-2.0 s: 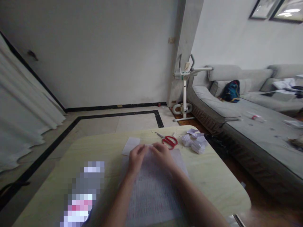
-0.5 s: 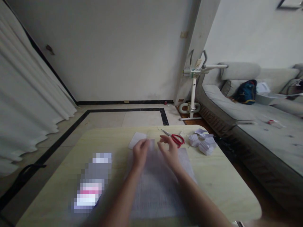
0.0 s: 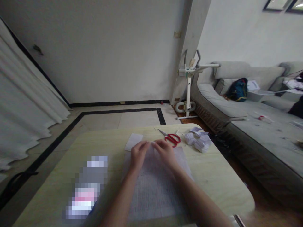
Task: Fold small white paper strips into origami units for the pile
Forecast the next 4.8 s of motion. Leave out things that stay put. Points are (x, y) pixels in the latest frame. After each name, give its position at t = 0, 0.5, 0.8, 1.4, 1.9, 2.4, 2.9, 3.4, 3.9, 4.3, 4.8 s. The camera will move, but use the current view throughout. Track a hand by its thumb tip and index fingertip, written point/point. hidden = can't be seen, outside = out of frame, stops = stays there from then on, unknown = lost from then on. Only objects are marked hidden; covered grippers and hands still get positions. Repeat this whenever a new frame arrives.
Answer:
small white paper strip: (151, 146) (152, 146) (152, 146) (152, 146) (152, 146) (152, 147) (152, 147) (153, 150) (155, 151) (155, 150) (155, 148)
left hand: (150, 143)/(151, 143) (151, 143)/(151, 144) (150, 143)/(151, 143) (151, 144)/(152, 142) (149, 143)/(150, 144) (151, 144)/(151, 145) (151, 144)/(151, 146) (152, 146)/(150, 153) (155, 146)/(155, 153) stops
right hand: (154, 143)/(153, 145) (155, 143)/(153, 146) (154, 144)/(153, 145) (155, 144)/(153, 145) (155, 144)/(153, 146) (155, 144)/(153, 146) (155, 144)/(154, 146) (156, 145)/(156, 148) (157, 143)/(159, 146) stops

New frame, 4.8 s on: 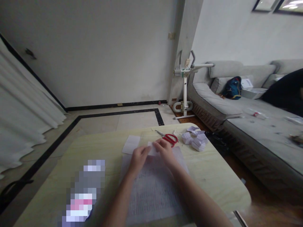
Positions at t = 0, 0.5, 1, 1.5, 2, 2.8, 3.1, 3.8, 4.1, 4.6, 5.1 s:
left hand: (151, 147)/(152, 153) (153, 149)/(154, 155) (148, 146)/(149, 148) (151, 148)/(151, 150) (151, 147)/(151, 148) (147, 145)/(148, 144) (148, 146)/(148, 145) (148, 145)/(148, 146) (145, 144)/(143, 141) (149, 146)/(148, 147) (149, 146)/(149, 150)
right hand: (155, 143)/(156, 147) (154, 145)/(154, 147) (154, 144)/(154, 146) (154, 144)/(153, 147) (155, 142)/(155, 144) (153, 143)/(153, 144) (154, 143)/(153, 145) (153, 144)/(155, 142) (154, 148)/(151, 143) (152, 144)/(153, 146) (154, 144)/(154, 146)

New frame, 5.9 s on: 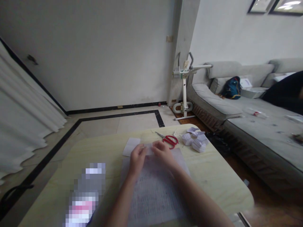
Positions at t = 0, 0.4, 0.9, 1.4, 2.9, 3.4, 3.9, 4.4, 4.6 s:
left hand: (148, 147)/(146, 145) (149, 148)/(149, 149) (148, 148)/(150, 152) (144, 146)/(146, 149) (151, 150)/(153, 154) (150, 149)/(152, 150) (147, 151)/(149, 150) (147, 151)/(149, 153) (146, 150)/(148, 151)
right hand: (152, 148)/(153, 148) (153, 146)/(153, 148) (152, 147)/(154, 151) (148, 151)/(151, 158) (154, 145)/(154, 147) (155, 144)/(155, 146) (155, 147)/(153, 147) (155, 147)/(152, 144) (155, 148)/(151, 144)

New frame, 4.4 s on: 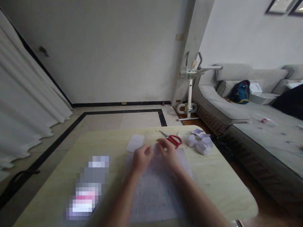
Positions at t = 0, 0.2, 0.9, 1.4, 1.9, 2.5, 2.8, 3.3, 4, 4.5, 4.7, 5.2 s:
left hand: (151, 148)/(153, 151) (150, 147)/(151, 148) (150, 147)/(151, 148) (149, 144)/(151, 144) (155, 146)/(155, 142) (157, 150)/(157, 142) (157, 148)/(157, 143) (157, 147)/(156, 142) (155, 146)/(155, 145) (158, 147)/(158, 149) stops
right hand: (159, 145)/(157, 142) (159, 146)/(155, 142) (157, 147)/(156, 147) (153, 150)/(153, 147) (160, 146)/(156, 143) (157, 145)/(155, 146) (158, 144)/(157, 145) (157, 144)/(155, 145) (158, 144)/(157, 146) stops

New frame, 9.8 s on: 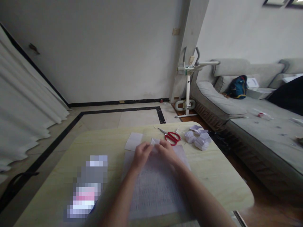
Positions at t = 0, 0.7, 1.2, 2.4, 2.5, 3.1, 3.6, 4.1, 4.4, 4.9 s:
small white paper strip: (154, 143) (153, 152) (152, 153) (149, 142) (148, 141) (154, 145) stops
left hand: (154, 145)/(154, 149) (150, 145)/(149, 151) (150, 145)/(150, 149) (151, 142)/(153, 144) (149, 141)/(150, 146) (153, 143)/(153, 146) (154, 144)/(154, 145) (152, 143)/(152, 145) stops
right hand: (156, 145)/(154, 149) (154, 150)/(156, 155) (153, 149)/(154, 154) (151, 150)/(150, 147) (153, 147)/(152, 145) (158, 140)/(158, 143) (156, 142)/(156, 145) (157, 140)/(156, 143) stops

